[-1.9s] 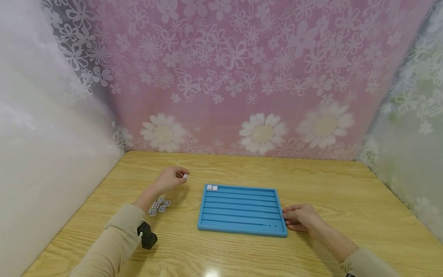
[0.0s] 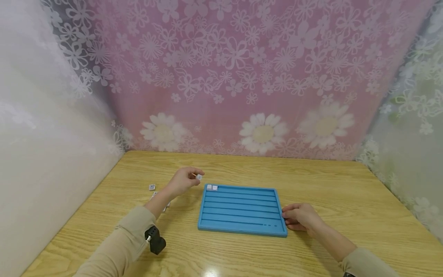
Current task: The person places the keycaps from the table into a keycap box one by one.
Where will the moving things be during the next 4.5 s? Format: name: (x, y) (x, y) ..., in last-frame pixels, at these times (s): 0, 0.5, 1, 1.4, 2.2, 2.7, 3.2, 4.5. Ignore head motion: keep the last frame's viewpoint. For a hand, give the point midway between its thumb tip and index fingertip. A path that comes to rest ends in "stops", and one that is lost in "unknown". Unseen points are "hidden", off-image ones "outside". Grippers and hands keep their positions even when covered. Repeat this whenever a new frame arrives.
small white keycap: (199, 177) (205, 180) (207, 182) (213, 182) (221, 187) stops
left hand: (208, 177) (212, 180) (214, 182) (219, 182) (227, 187) (227, 188) (226, 189) (221, 186)

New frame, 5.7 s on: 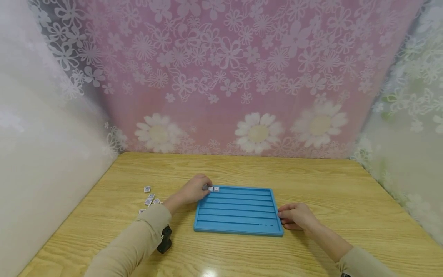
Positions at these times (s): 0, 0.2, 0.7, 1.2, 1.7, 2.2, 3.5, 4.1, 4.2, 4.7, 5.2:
small white keycap: (157, 202) (157, 202) (157, 202) (157, 202) (157, 202) (157, 201) (174, 189) (182, 190) stops
left hand: (216, 189) (216, 189) (206, 180) (175, 181) (166, 194) (166, 200) (182, 190) (189, 192) (190, 192) (193, 190) (194, 191)

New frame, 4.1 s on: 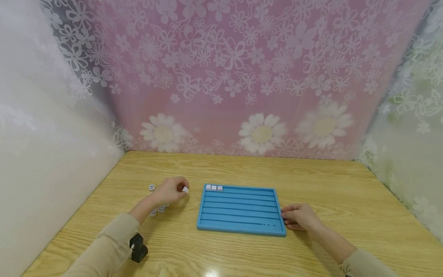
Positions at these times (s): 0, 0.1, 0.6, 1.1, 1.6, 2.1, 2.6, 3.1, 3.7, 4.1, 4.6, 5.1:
small white keycap: (186, 189) (187, 190) (189, 188) (189, 189) (190, 187) (189, 185) (194, 182) (200, 179) (209, 178) (215, 178) (226, 184) (227, 187)
left hand: (193, 191) (194, 191) (197, 189) (197, 190) (197, 188) (198, 187) (201, 183) (207, 180) (215, 179) (221, 179) (232, 185) (233, 188)

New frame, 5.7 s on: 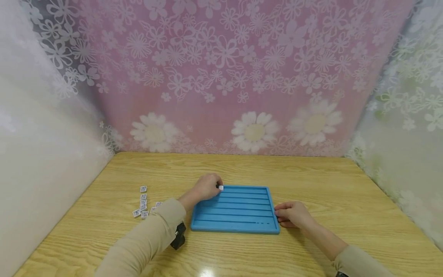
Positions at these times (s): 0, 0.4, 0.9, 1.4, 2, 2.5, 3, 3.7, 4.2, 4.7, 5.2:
small white keycap: (143, 189) (143, 189) (143, 189) (143, 189) (143, 189) hidden hidden (145, 188) (147, 183) (152, 183) (162, 181)
left hand: (226, 188) (225, 188) (224, 188) (224, 187) (201, 173) (176, 175) (158, 182) (154, 190) (154, 185) (159, 183) (169, 182)

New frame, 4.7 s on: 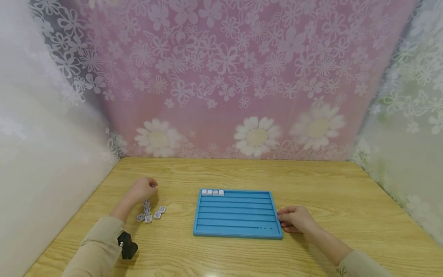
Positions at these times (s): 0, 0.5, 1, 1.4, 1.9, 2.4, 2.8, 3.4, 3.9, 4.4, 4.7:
small white keycap: (156, 187) (165, 185) (174, 186) (179, 185) (184, 181) (192, 182) (198, 183) (212, 185) (218, 186) (225, 187) (227, 186)
left hand: (162, 187) (172, 186) (183, 185) (187, 186) (192, 182) (200, 182) (205, 184) (219, 186) (225, 186) (230, 187) (234, 187)

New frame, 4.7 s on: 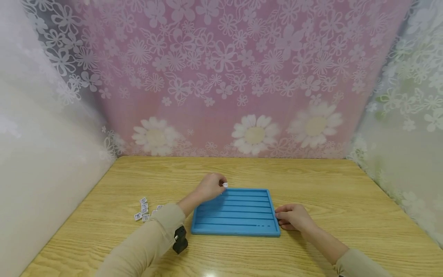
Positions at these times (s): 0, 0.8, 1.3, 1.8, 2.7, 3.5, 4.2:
left hand: (232, 186) (232, 191) (231, 192) (230, 191) (216, 181) (178, 188) (169, 206)

